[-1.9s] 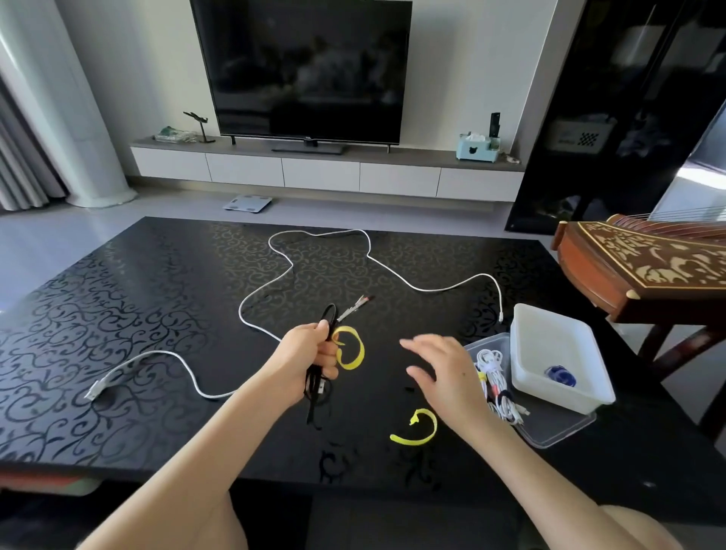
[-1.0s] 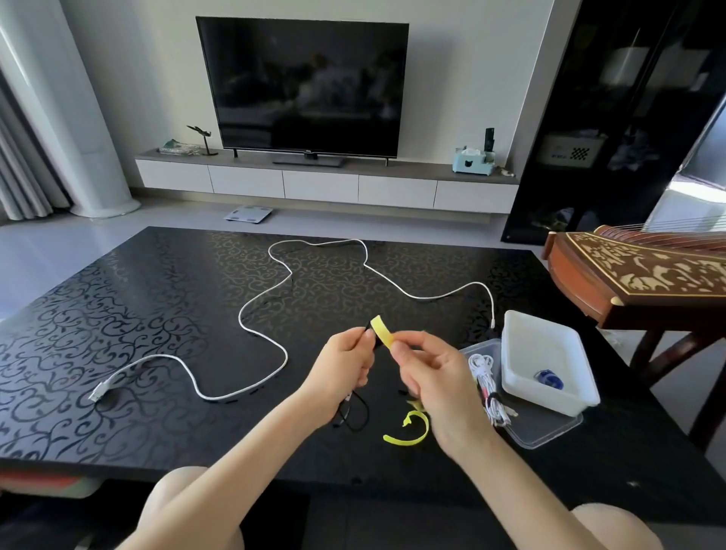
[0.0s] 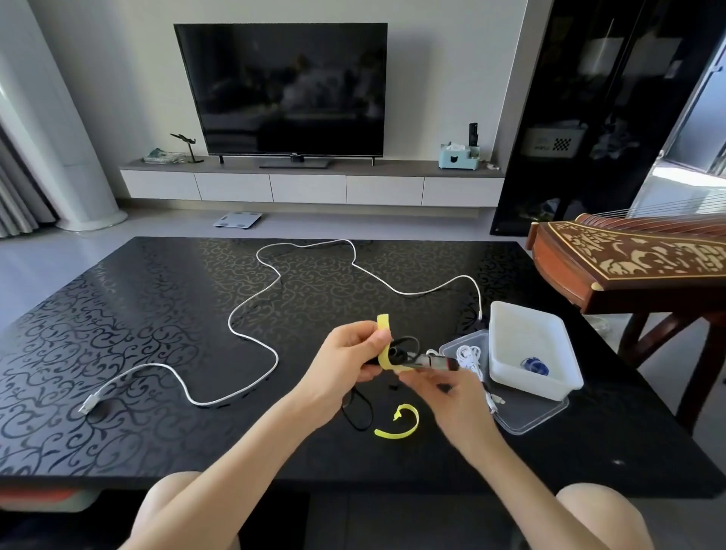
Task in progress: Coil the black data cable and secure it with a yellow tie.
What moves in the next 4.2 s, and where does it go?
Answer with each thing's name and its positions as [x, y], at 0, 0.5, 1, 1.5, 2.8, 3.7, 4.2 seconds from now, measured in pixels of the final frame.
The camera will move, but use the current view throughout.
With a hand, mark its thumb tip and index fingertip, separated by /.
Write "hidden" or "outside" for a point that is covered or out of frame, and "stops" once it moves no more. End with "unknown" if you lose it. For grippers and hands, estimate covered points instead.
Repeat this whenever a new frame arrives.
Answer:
black data cable: [372, 363] [398, 410] [406, 410] [402, 405] [375, 436] [384, 399] [386, 408]
yellow cable tie: [385, 346] [402, 379] [413, 375] [414, 370] [431, 382] [424, 345] [432, 342]
left hand: [388, 330]/[388, 359] [414, 378]/[416, 402] [416, 367]/[411, 404] [409, 365]/[404, 399] [432, 406]/[433, 436] [422, 369]/[429, 384] [429, 362]/[413, 362]
right hand: [398, 375]/[394, 372] [426, 368]/[401, 367] [425, 361]/[417, 363] [423, 360]/[414, 361] [427, 331]/[419, 327] [423, 341]/[419, 350] [434, 329]/[429, 338]

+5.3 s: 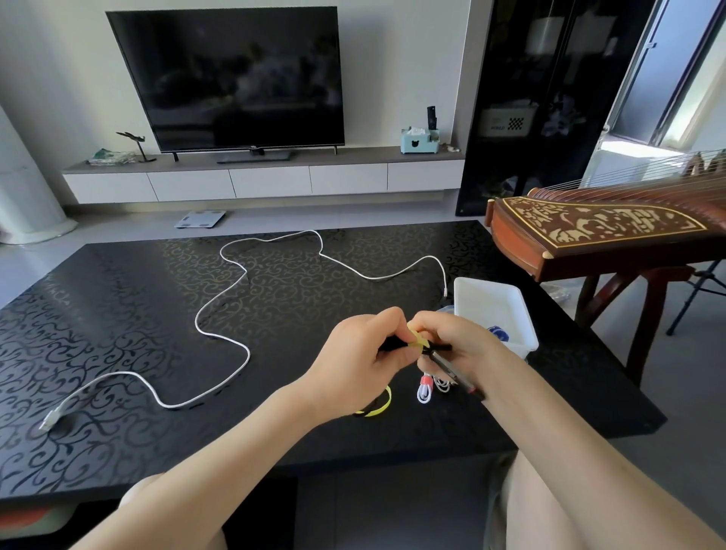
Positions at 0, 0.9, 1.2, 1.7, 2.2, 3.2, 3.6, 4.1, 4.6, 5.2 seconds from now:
black data cable: [397, 344] [354, 341] [367, 381] [388, 343] [437, 356] [361, 392] [384, 352] [406, 367] [374, 349] [304, 373]
yellow cable tie: [417, 338] [395, 323] [409, 323] [415, 315] [428, 352] [412, 349] [416, 340] [425, 374] [383, 370] [306, 405]
yellow cable tie: [381, 406] [381, 406] [381, 406] [381, 406] [381, 406] [381, 406] [381, 406] [381, 406] [381, 406] [364, 402]
left hand: [413, 349]/[405, 345] [390, 312]/[385, 318] [401, 342]/[394, 339] [413, 336]/[405, 344] [421, 351]/[431, 325] [410, 333]/[413, 361] [407, 345]/[410, 358] [415, 372]/[412, 360] [363, 332]/[374, 342] [308, 358]/[320, 358]
right hand: [409, 339]/[433, 338] [408, 323]/[408, 299] [401, 314]/[407, 320] [402, 309]/[407, 322] [416, 341]/[398, 331] [403, 335]/[407, 336] [400, 351]/[413, 330] [420, 385]/[424, 388] [379, 367]/[370, 380] [382, 422]/[384, 419]

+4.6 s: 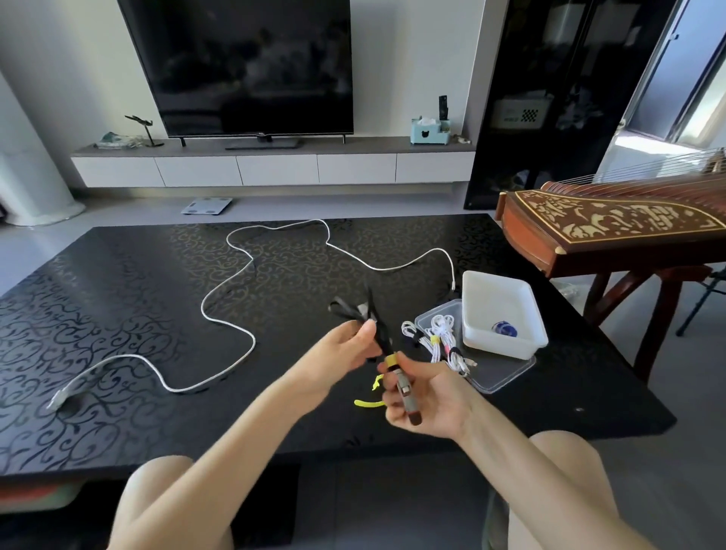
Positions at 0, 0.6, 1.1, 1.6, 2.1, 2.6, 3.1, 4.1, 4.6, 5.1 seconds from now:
black data cable: [382, 340] [311, 362] [327, 367] [355, 369] [325, 364] [308, 361] [305, 361] [353, 334] [355, 328] [354, 325]
yellow cable tie: [391, 362] [311, 394] [316, 403] [321, 399] [326, 394] [300, 387] [295, 386] hidden hidden hidden
yellow cable tie: [372, 397] [369, 393] [352, 344] [367, 337] [424, 349] [366, 357] [352, 333] [367, 327] [375, 334] [382, 326]
small black connector cap: hidden [369, 358] [369, 358] [369, 358] [369, 358] [361, 347] [352, 335] [374, 329] [382, 327] [389, 325]
left hand: [372, 323]/[382, 333] [315, 347]/[327, 348] [334, 337]/[349, 358] [357, 337]/[380, 358] [345, 335]/[341, 342] [310, 351]/[322, 350] [310, 348]/[319, 349] [345, 311]/[340, 351] [350, 307]/[342, 349] [357, 307]/[350, 329]
right hand: [387, 359]/[378, 372] [386, 414]/[389, 410] [373, 364]/[368, 369] [380, 345]/[376, 356] [413, 356]/[424, 360] [374, 348]/[374, 339] [354, 337]/[347, 345] [376, 320]/[369, 326] [386, 324]/[381, 334] [384, 321]/[388, 341]

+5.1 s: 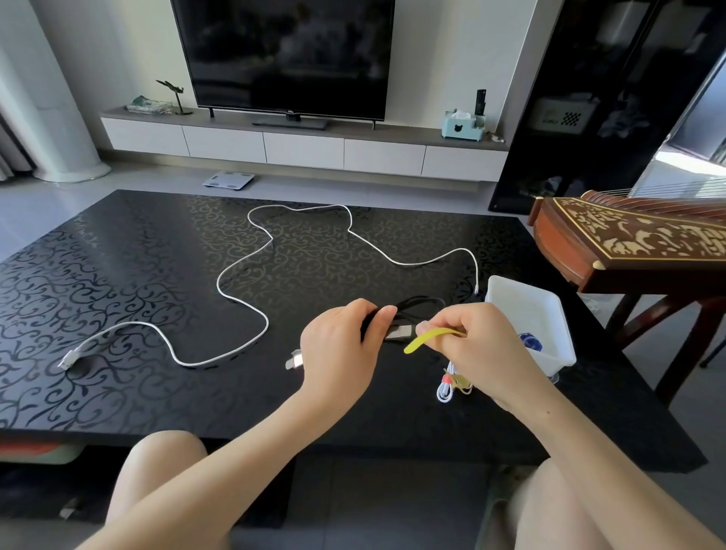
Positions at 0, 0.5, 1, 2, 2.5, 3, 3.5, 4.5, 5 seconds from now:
black data cable: [380, 322] [397, 329] [402, 321] [396, 326] [361, 333] [390, 319] [416, 318] [421, 371] [408, 371]
yellow cable tie: [433, 335] [447, 328] [458, 328] [440, 334] [438, 332] [412, 329] [408, 342] [429, 350] [422, 361]
left hand: [386, 304]/[375, 326] [397, 306]/[402, 327] [400, 310]/[395, 341] [417, 325]/[402, 353] [364, 308]/[391, 324] [391, 320]/[390, 310] [403, 307]/[403, 334] [438, 338]/[438, 367] [431, 342]/[433, 369]
right hand: [414, 322]/[417, 345] [429, 322]/[417, 341] [430, 315]/[425, 339] [423, 323]/[425, 344] [447, 351]/[424, 342] [401, 325]/[396, 328] [389, 322]/[394, 346] [434, 324]/[430, 319] [431, 337]/[424, 334]

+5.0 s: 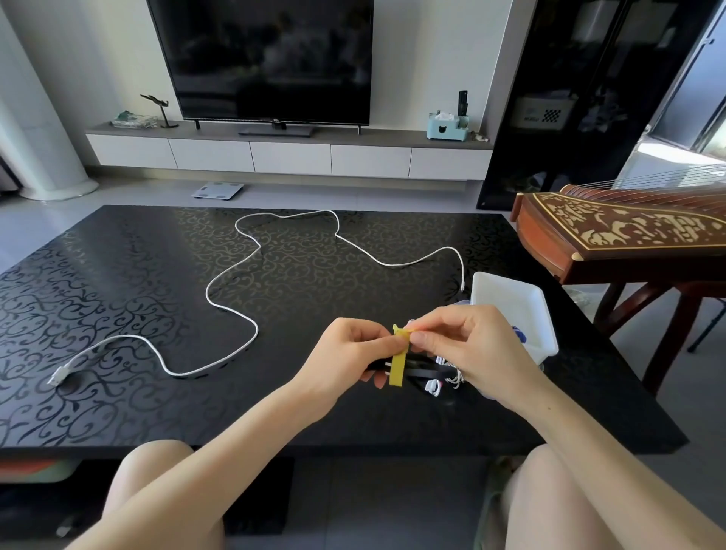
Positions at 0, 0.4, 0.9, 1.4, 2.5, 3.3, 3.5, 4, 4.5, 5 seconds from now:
black data cable: [386, 366] [396, 377] [410, 408] [428, 381] [397, 355] [410, 339] [422, 328] [400, 321] [449, 313] [398, 335]
yellow cable tie: [399, 356] [403, 373] [412, 402] [426, 356] [409, 347] [427, 329] [430, 319] [419, 305] [443, 348] [432, 326]
left hand: [408, 337]/[409, 363] [415, 348]/[403, 377] [438, 381]/[421, 400] [400, 374]/[402, 389] [405, 332]/[418, 345] [414, 307]/[417, 326] [414, 300]/[419, 320] [414, 311]/[403, 320] [408, 324]/[412, 339] [412, 334]/[410, 344]
right hand: [408, 332]/[400, 330] [409, 347]/[401, 351] [423, 369]/[424, 373] [444, 293]/[443, 308] [422, 362]/[408, 363] [430, 326]/[419, 331] [433, 319]/[424, 323] [423, 318]/[405, 324] [427, 319]/[417, 349] [451, 314]/[437, 329]

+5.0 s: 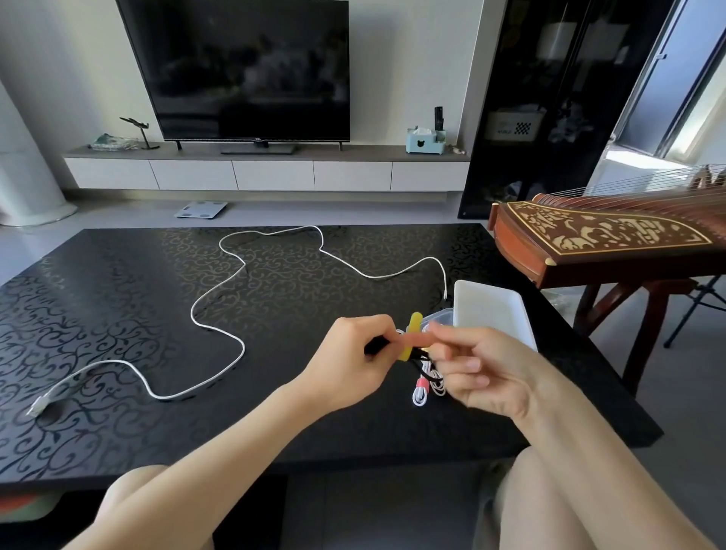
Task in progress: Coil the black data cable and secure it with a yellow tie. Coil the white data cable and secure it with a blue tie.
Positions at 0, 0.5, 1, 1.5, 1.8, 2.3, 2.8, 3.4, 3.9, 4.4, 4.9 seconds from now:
black data cable: [380, 345] [380, 344] [385, 326] [367, 328] [387, 332] [448, 357] [399, 360] [530, 330] [548, 317] [556, 323] [495, 332]
yellow cable tie: hidden [361, 370] hidden hidden hidden [463, 384] [493, 372] [531, 356] [549, 340] [556, 344] [496, 344]
yellow cable tie: [412, 335] [406, 336] [406, 322] [381, 317] [397, 322] [439, 344] [407, 366] [524, 309] [543, 298] [551, 303] [493, 320]
bunch of coiled white cables: [427, 376] [427, 376] [427, 376] [427, 376] [427, 376] [427, 376] [408, 309] [515, 237] [555, 232] [566, 243] [521, 274]
blue cable ties: [496, 339] [496, 339] [496, 339] [496, 339] [496, 339] [496, 339] [496, 339] [496, 339] [496, 339] [516, 337] [462, 323]
left hand: [393, 343]/[392, 353] [401, 327]/[387, 339] [398, 323]/[396, 327] [383, 336]/[374, 325] [399, 337]/[389, 338] [368, 347]/[379, 346] [371, 347]/[383, 344] [433, 312]/[439, 314] [509, 345]/[484, 338] [510, 335]/[503, 339] [451, 317]/[457, 317]
right hand: [428, 322]/[416, 337] [419, 331]/[400, 323] [401, 334]/[392, 345] [413, 319]/[428, 322] [404, 325]/[398, 330] [451, 341]/[459, 356] [415, 369]/[426, 332] [500, 335]/[507, 320] [524, 321]/[532, 307] [529, 325]/[536, 313] [477, 322]/[492, 317]

